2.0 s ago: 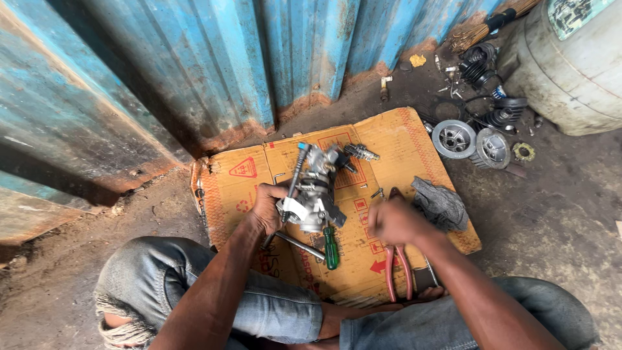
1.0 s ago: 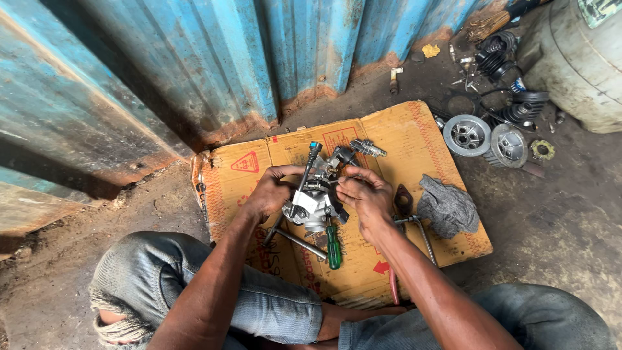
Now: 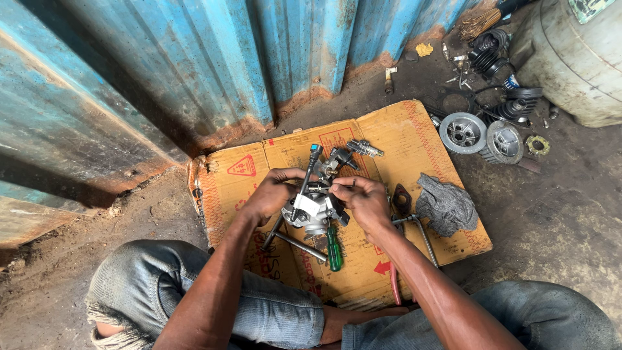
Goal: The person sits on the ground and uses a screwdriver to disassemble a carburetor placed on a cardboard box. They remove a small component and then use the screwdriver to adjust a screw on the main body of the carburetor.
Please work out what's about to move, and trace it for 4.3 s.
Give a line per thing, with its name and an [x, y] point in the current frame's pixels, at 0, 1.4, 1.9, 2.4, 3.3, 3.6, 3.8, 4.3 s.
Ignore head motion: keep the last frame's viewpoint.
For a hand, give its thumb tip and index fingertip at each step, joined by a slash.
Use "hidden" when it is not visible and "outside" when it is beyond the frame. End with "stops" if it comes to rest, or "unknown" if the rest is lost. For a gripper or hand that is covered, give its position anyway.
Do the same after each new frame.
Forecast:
left hand: [297, 194]/[313, 182] [315, 193]/[311, 182] stops
right hand: [335, 190]/[335, 184] [336, 180]/[345, 177] [345, 189]/[335, 184] [349, 176]/[338, 180] [346, 179]/[341, 187] [349, 177]/[342, 179] [347, 184]/[343, 189] [346, 185]/[338, 184]

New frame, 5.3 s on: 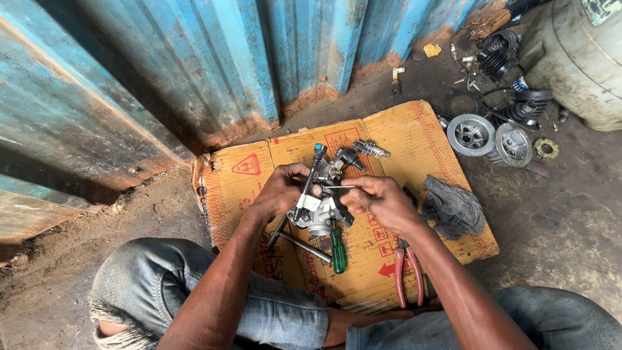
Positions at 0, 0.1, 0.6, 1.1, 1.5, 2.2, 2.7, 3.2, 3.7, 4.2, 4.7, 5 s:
right hand: [350, 191]/[343, 183] [352, 181]/[349, 192] [349, 187]/[349, 175] [351, 178]/[351, 209] [364, 193]/[354, 190] [349, 198]/[356, 187] [351, 189]/[366, 189] [346, 199]/[363, 200] [354, 182]/[352, 188] [360, 198]/[357, 173] [362, 201]/[356, 183] [346, 201]/[359, 196]

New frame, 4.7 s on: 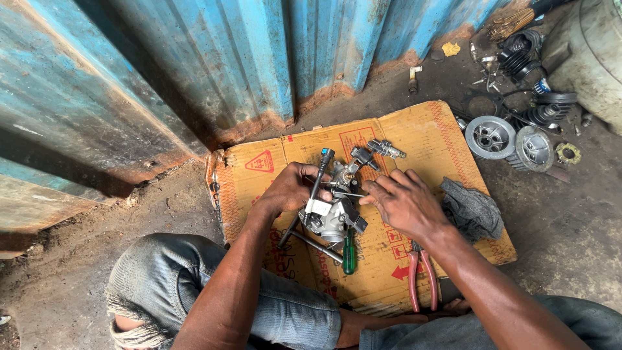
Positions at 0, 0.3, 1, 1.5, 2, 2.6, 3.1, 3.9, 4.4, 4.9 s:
silver carburetor with black hose: [330, 207] [329, 207] [336, 204] [340, 209] stops
small metal hex key: [351, 194] [349, 195] [388, 173] [364, 183] [360, 181] [354, 190] [352, 192] [353, 193] [359, 190] [350, 195]
left hand: [330, 199]/[329, 183] [331, 201]/[329, 185] [329, 205]/[333, 181] [339, 205]/[345, 187] [342, 204]/[342, 194] [344, 203]/[346, 193] [344, 203]/[347, 195] [346, 206]/[345, 197] [345, 211]/[348, 197] [342, 206]/[348, 195]
right hand: [375, 202]/[368, 184] [359, 201]/[371, 196] [388, 171]/[381, 173] [375, 177]/[364, 172] [369, 180]/[366, 178] [356, 197]/[356, 191] [355, 200]/[355, 195] [355, 175]/[360, 188] [360, 187]/[361, 193] [354, 199]/[354, 197]

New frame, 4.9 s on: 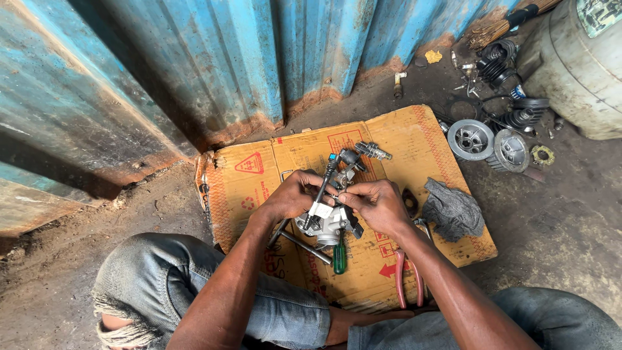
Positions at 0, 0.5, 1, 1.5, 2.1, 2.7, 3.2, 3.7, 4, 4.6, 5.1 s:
right hand: [343, 199]/[343, 197] [346, 184]/[354, 200] [347, 184]/[347, 192] [343, 197]/[344, 189] [346, 182]/[344, 200] [343, 192]/[342, 191] [340, 195]/[342, 189] [346, 201]/[338, 194] [342, 197]/[340, 189] [336, 193]/[335, 191] [347, 179]/[346, 206]

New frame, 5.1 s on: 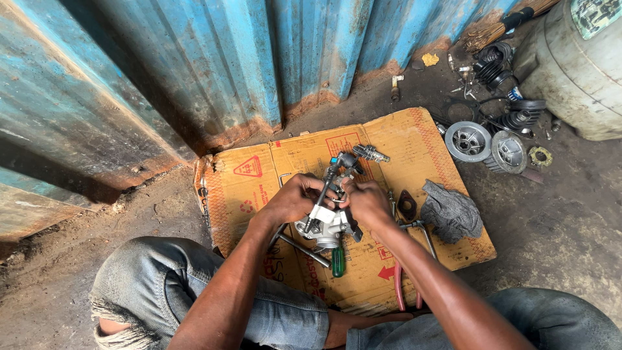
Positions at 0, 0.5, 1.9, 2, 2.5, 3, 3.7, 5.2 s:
small metal hex key: [340, 198] [352, 179] [336, 200] [336, 200] [334, 199] [333, 200] stops
right hand: [346, 181]/[345, 208] [345, 188]/[344, 192] [343, 182]/[344, 206] [342, 190]/[346, 190] [336, 193]/[337, 190] [337, 188]/[340, 202] [335, 190]/[337, 192] [330, 189]/[331, 182]

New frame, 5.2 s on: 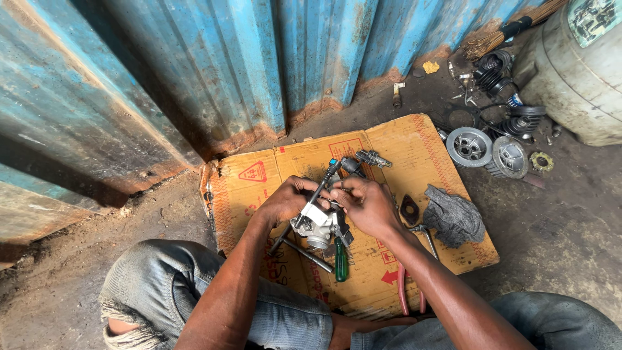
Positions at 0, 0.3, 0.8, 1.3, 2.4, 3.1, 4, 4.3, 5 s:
right hand: [333, 192]/[334, 186] [340, 184]/[343, 190] [341, 175]/[344, 188] [345, 182]/[351, 183] [343, 188]/[345, 182] [332, 202]/[333, 194] [338, 207]/[338, 206] stops

